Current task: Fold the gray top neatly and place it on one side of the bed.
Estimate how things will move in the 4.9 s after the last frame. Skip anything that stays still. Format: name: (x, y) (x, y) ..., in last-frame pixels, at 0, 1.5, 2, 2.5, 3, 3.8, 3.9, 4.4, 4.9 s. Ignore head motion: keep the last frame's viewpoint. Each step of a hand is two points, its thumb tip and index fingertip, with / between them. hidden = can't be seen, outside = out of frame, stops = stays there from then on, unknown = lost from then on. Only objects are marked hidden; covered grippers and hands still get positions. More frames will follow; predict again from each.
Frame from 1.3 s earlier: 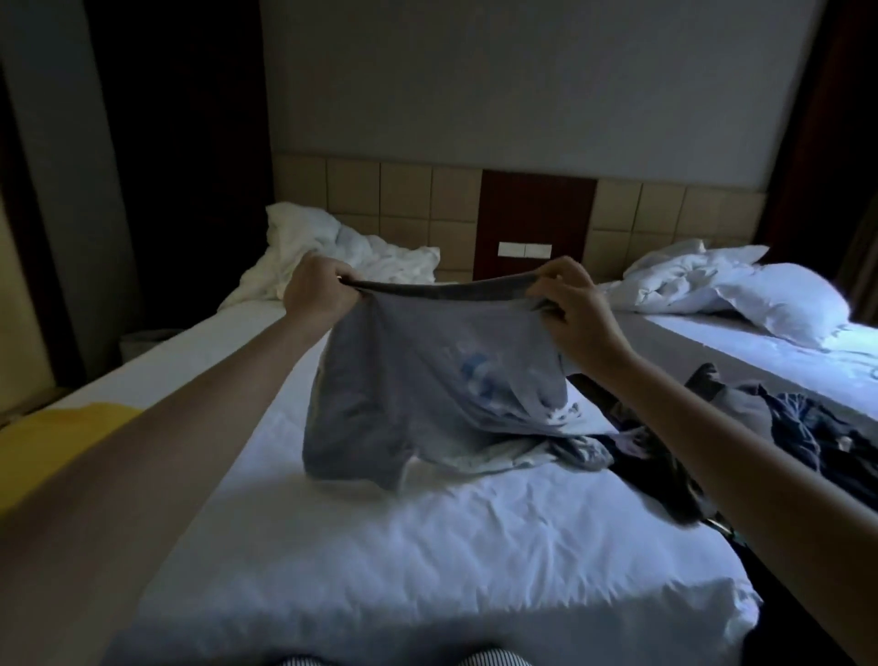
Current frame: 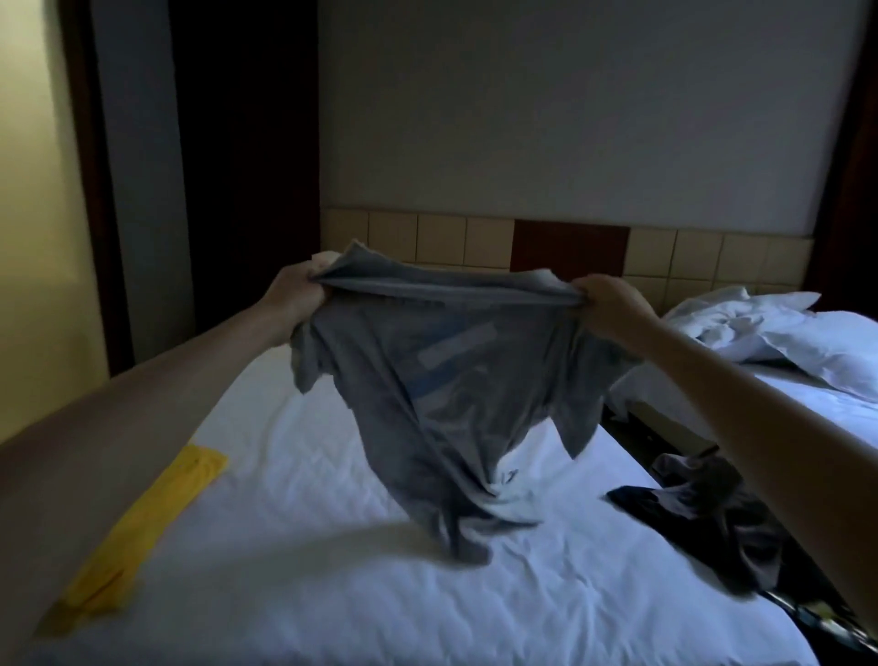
gray printed T-shirt: (453, 384) (403, 451) (400, 466) (400, 486) (400, 371) (388, 438) (388, 438) (389, 486) (387, 495)
left hand: (343, 282)/(353, 281) (278, 358)/(278, 363) (291, 417)/(280, 410) (309, 432)/(306, 425) (326, 365)/(324, 355) (289, 482)/(300, 474) (299, 467)/(294, 472) (296, 575)/(295, 557) (270, 591)/(277, 577)
right hand: (584, 306)/(566, 301) (491, 373)/(500, 366) (498, 411)/(505, 410) (473, 407)/(479, 399) (460, 363)/(461, 352) (470, 465)/(472, 475) (473, 469)/(476, 475) (514, 581)/(496, 552) (507, 572)/(505, 569)

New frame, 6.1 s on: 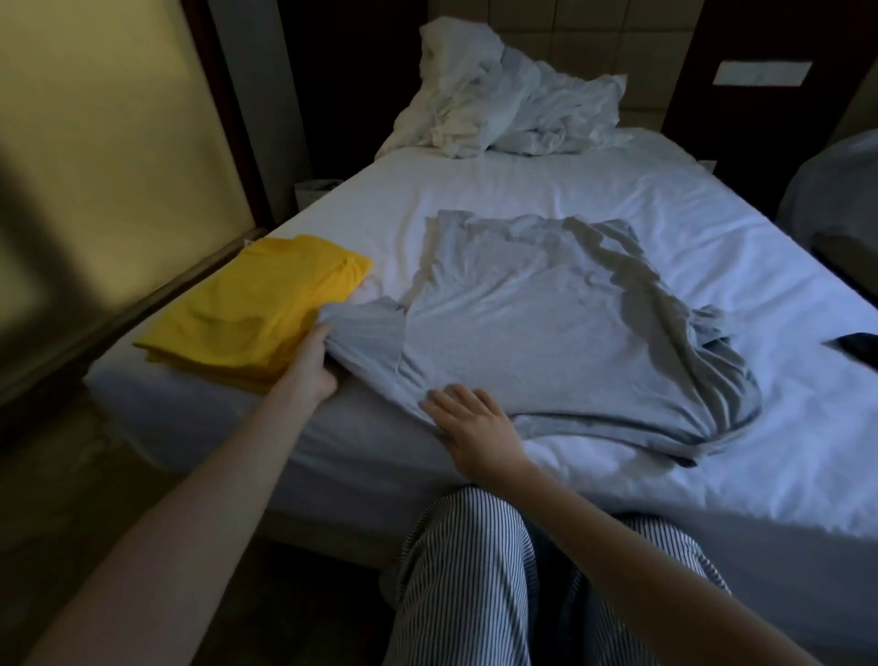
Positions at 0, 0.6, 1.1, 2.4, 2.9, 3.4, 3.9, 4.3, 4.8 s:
gray printed T-shirt: (549, 330) (561, 329) (571, 324) (572, 291) (556, 289) (584, 360) (556, 287) (565, 285) (567, 350)
left hand: (343, 321)/(355, 322) (475, 332)/(473, 334) (492, 384)/(491, 349) (745, 301)/(761, 293) (731, 314)/(739, 306) (800, 245)/(794, 254) (785, 313)/(779, 288) (785, 323)/(782, 319) (543, 321)/(562, 334)
right hand: (437, 431)/(427, 410) (428, 490)/(435, 432) (507, 457)/(489, 434) (781, 429)/(787, 431) (786, 372)/(768, 370) (779, 293)/(785, 285) (828, 370)/(848, 350) (756, 371)/(857, 353) (736, 412)/(678, 385)

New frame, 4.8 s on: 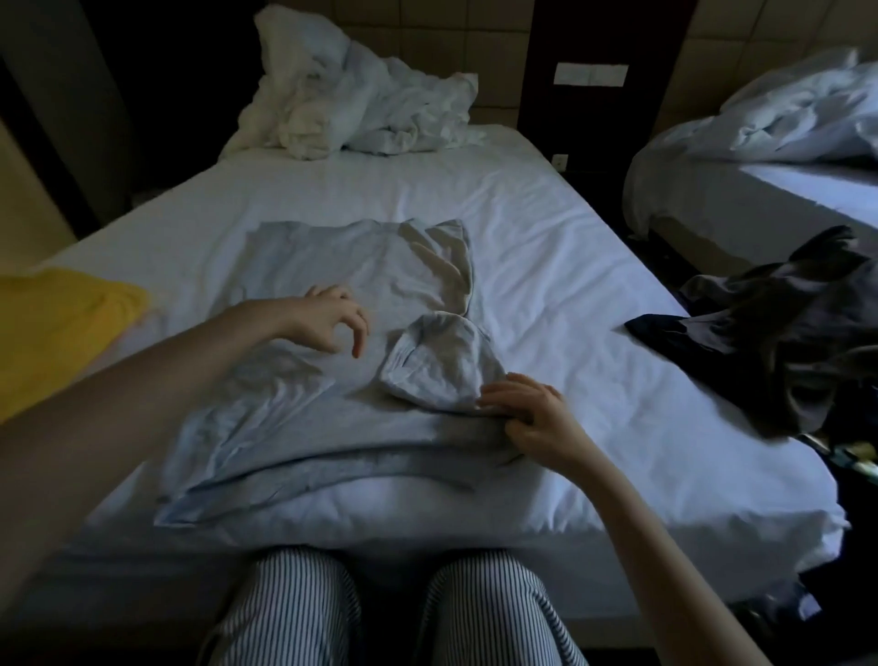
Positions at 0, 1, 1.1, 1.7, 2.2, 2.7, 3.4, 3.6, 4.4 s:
gray printed T-shirt: (357, 378) (346, 325) (343, 328) (344, 328) (333, 334) (332, 366) (292, 446) (279, 512) (350, 375)
left hand: (338, 346)/(358, 358) (430, 291)/(434, 303) (436, 300)/(441, 310) (400, 350)/(388, 361) (396, 369)/(393, 341) (233, 498)/(245, 456) (125, 433)/(168, 427) (108, 470)/(139, 465) (238, 259)/(228, 274)
right hand: (516, 422)/(471, 399) (491, 420)/(476, 409) (493, 420)/(478, 408) (517, 433)/(507, 403) (493, 460)/(488, 422) (495, 466)/(483, 449) (506, 416)/(511, 469) (489, 415)/(462, 441) (435, 242)/(441, 262)

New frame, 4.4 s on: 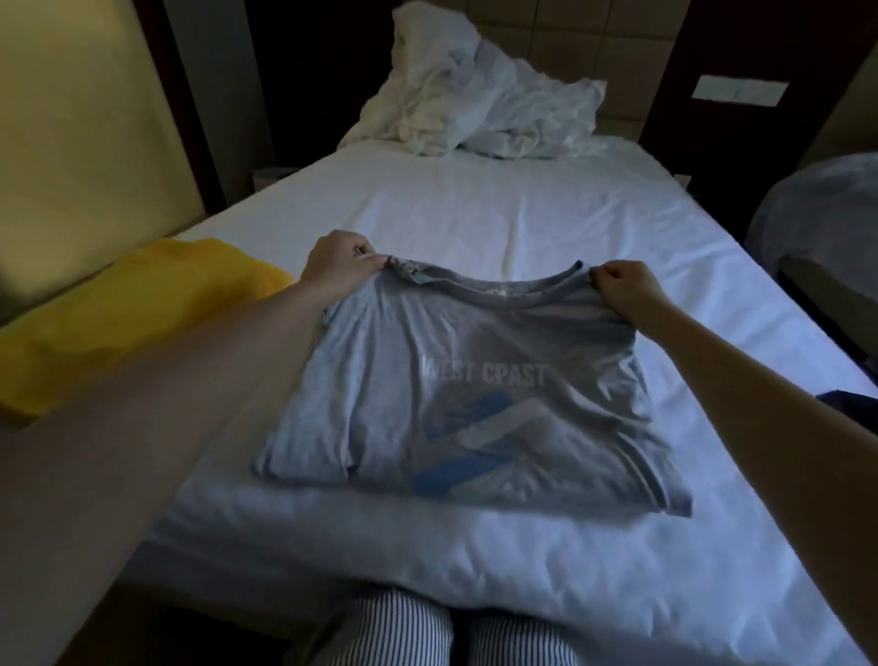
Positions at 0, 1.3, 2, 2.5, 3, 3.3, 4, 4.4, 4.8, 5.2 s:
gray printed T-shirt: (480, 398) (475, 379) (490, 377) (491, 392) (470, 439) (493, 367) (489, 301) (469, 389) stops
left hand: (384, 256)/(370, 270) (417, 307)/(407, 287) (503, 359)/(472, 321) (472, 420)/(444, 408) (492, 336)/(498, 363) (383, 218)/(385, 232) (364, 284)/(355, 301) (321, 406)/(323, 431) (430, 363)/(430, 346) (441, 345)/(440, 319)
right hand: (594, 267)/(592, 290) (527, 322)/(527, 319) (479, 402)/(471, 396) (510, 482)/(546, 463) (531, 367)/(512, 370) (685, 270)/(668, 275) (626, 329)/(618, 328) (599, 451)/(598, 476) (511, 382)/(506, 355) (521, 360)/(528, 332)

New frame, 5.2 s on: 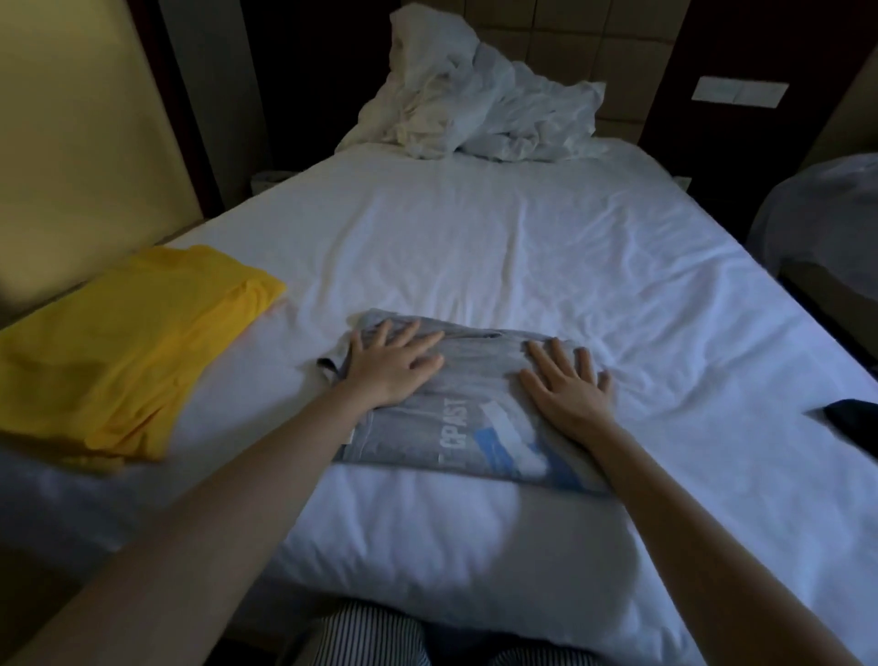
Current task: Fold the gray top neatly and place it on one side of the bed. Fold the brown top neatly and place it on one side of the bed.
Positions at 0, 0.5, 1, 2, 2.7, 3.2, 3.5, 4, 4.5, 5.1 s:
gray printed T-shirt: (473, 405) (473, 405) (454, 428) (405, 480) (47, 317) (75, 365) (86, 371) (63, 376) stops
left hand: (440, 356)/(440, 329) (376, 363)/(334, 336) (379, 360)/(363, 345) (345, 420)/(329, 368) (63, 231)/(60, 157) (129, 337)/(124, 305) (131, 335)/(124, 300) (228, 383)/(246, 376) (524, 435)/(526, 441) (782, 477)/(756, 483)
right hand: (524, 371)/(530, 341) (475, 329)/(480, 305) (461, 357)/(481, 353) (452, 411)/(473, 382) (158, 292)/(200, 276) (120, 354)/(161, 320) (140, 361)/(175, 324) (257, 378)/(256, 360) (573, 423)/(561, 421) outside

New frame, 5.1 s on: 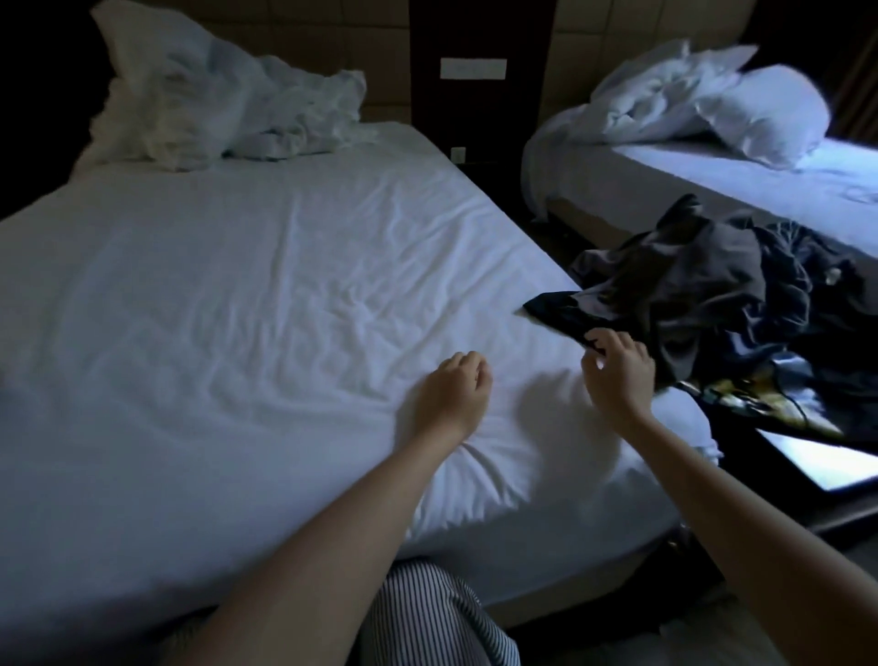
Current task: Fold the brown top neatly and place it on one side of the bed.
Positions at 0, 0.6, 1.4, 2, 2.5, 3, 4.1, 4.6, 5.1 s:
brown long-sleeved top: (679, 282) (680, 284) (488, 357) (310, 472) (290, 435) (238, 509) (171, 529) (170, 511) outside
left hand: (483, 364)/(479, 375) (478, 367)/(480, 366) (421, 364)/(432, 351) (396, 364)/(375, 325) (235, 337)/(288, 345) (109, 426)/(127, 419) (89, 434)/(116, 413) (197, 338)/(168, 351) outside
right hand: (591, 355)/(592, 339) (637, 319)/(628, 318) (522, 348)/(535, 345) (290, 540)/(291, 474) (327, 374)/(386, 347) (381, 397)/(394, 414) (279, 397)/(300, 330) (261, 397)/(251, 367) (68, 390)/(99, 355)

